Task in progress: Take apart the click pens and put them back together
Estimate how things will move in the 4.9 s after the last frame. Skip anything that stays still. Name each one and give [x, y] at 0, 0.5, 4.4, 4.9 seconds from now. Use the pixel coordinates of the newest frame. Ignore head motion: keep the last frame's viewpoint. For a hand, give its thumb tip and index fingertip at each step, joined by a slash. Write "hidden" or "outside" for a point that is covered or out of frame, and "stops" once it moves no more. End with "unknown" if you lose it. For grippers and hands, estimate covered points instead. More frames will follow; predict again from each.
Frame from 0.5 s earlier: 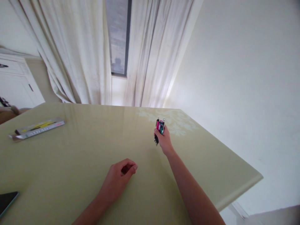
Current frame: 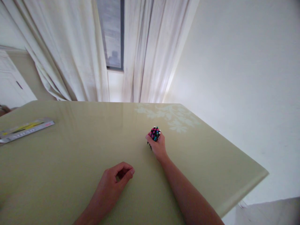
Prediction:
bunch of colorful click pens: [154, 136] [152, 137] [129, 189] [130, 191]
left hand: [134, 169]/[133, 175] [134, 171]/[133, 176] [134, 180]/[133, 172] [132, 186]/[134, 171]
right hand: [147, 135]/[150, 135] [143, 137]/[147, 139] [103, 213]/[116, 193] [104, 212]/[117, 197]

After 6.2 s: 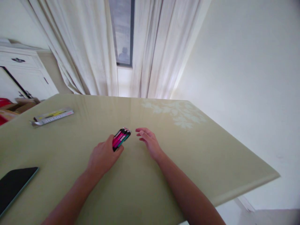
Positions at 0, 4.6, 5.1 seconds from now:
bunch of colorful click pens: [120, 139] [90, 133] [90, 133]

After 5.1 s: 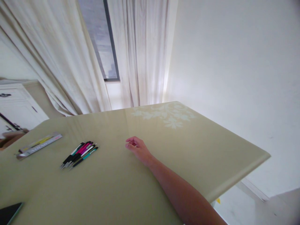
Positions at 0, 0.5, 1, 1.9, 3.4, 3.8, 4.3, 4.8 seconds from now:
teal click pen barrel: [89, 154] [89, 154] [95, 154] [119, 154] [122, 152] [122, 153] [124, 150] [138, 135]
black pen grip section: [78, 162] [78, 162] [90, 161] [110, 158] [112, 158] [116, 160] [117, 156] [116, 155]
right hand: [126, 145]/[126, 143] [126, 144]/[126, 143] [126, 148]/[126, 147] [123, 152]/[124, 152] [126, 151]/[127, 151] [127, 150]/[127, 150] [128, 148]/[129, 148] [142, 134]/[144, 135]

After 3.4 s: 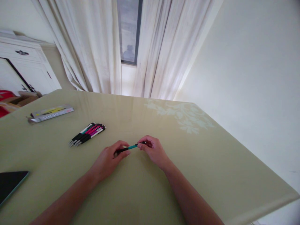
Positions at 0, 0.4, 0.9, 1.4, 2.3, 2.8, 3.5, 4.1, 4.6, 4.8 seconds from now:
teal click pen barrel: [135, 146] [135, 148] [137, 145] [154, 132] [158, 129] [157, 131] [149, 137] [147, 137] [160, 132] [163, 136]
black pen grip section: [123, 149] [126, 152] [127, 148] [125, 146] [119, 146] [116, 145] [116, 145] [116, 145] [121, 146] [122, 147]
thin pen ink refill: hidden hidden hidden [131, 144] hidden hidden hidden hidden [125, 146] [127, 147]
left hand: [128, 148]/[128, 150] [128, 148]/[127, 156] [128, 149]/[131, 147] [125, 148]/[130, 145] [135, 147]/[140, 142] [145, 141]/[148, 143] [142, 135]/[143, 134] [141, 135]/[146, 129] [126, 147]/[127, 140] [126, 148]/[127, 148]
right hand: [138, 145]/[138, 145] [139, 145]/[139, 144] [141, 143]/[141, 142] [158, 131]/[157, 132] [161, 129]/[160, 129] [159, 130]/[157, 130] [152, 136]/[150, 136] [147, 140]/[146, 137] [160, 136]/[160, 135] [164, 138]/[164, 138]

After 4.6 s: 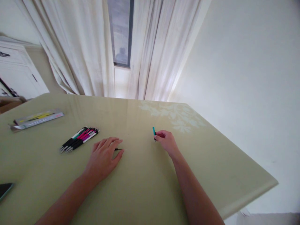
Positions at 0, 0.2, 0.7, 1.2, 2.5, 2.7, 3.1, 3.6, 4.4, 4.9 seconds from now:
black pen grip section: [115, 149] [117, 151] [117, 151] [117, 150] [119, 154] [120, 154] [119, 152] [119, 151] [148, 136] [147, 137]
thin pen ink refill: [120, 149] [122, 151] [128, 151] [141, 140] [134, 142] stops
left hand: [120, 151]/[121, 143] [120, 151]/[122, 151] [127, 152]/[129, 153] [123, 147]/[125, 148] [126, 151]/[129, 152] [127, 152]/[129, 152] [127, 149]/[129, 148] [127, 148]/[129, 144] [103, 138]/[103, 134] [87, 138]/[87, 137]
right hand: [154, 137]/[155, 136] [159, 139]/[159, 139] [131, 151]/[131, 153] [147, 141]/[147, 143] [134, 150]/[136, 150] [129, 153]/[130, 153] [136, 147]/[136, 147] [141, 142]/[142, 143] [152, 140]/[152, 143] [151, 141]/[151, 143]

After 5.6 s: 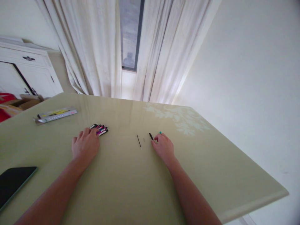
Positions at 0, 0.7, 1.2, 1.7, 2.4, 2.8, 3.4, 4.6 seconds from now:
black pen grip section: [151, 136] [151, 136] [151, 136] [151, 136] [151, 136] [151, 136] [133, 143] [132, 142]
thin pen ink refill: [139, 141] [138, 139] [132, 139] [125, 139] [129, 141] [129, 141] [120, 135] [122, 135]
small pen spring: [144, 139] hidden hidden [135, 146] [134, 145] hidden hidden hidden
left hand: [98, 133]/[98, 131] [134, 154]/[145, 148] [134, 151]/[133, 154] [122, 132]/[122, 133] [127, 136]/[125, 135] [128, 137]/[126, 136] [120, 133]/[118, 129] [124, 135]/[125, 133]
right hand: [154, 140]/[155, 141] [145, 140]/[143, 141] [146, 139]/[142, 136] [136, 145]/[135, 137] [135, 146]/[134, 137] [149, 138]/[148, 135] [138, 145]/[136, 141] [137, 144]/[136, 140]

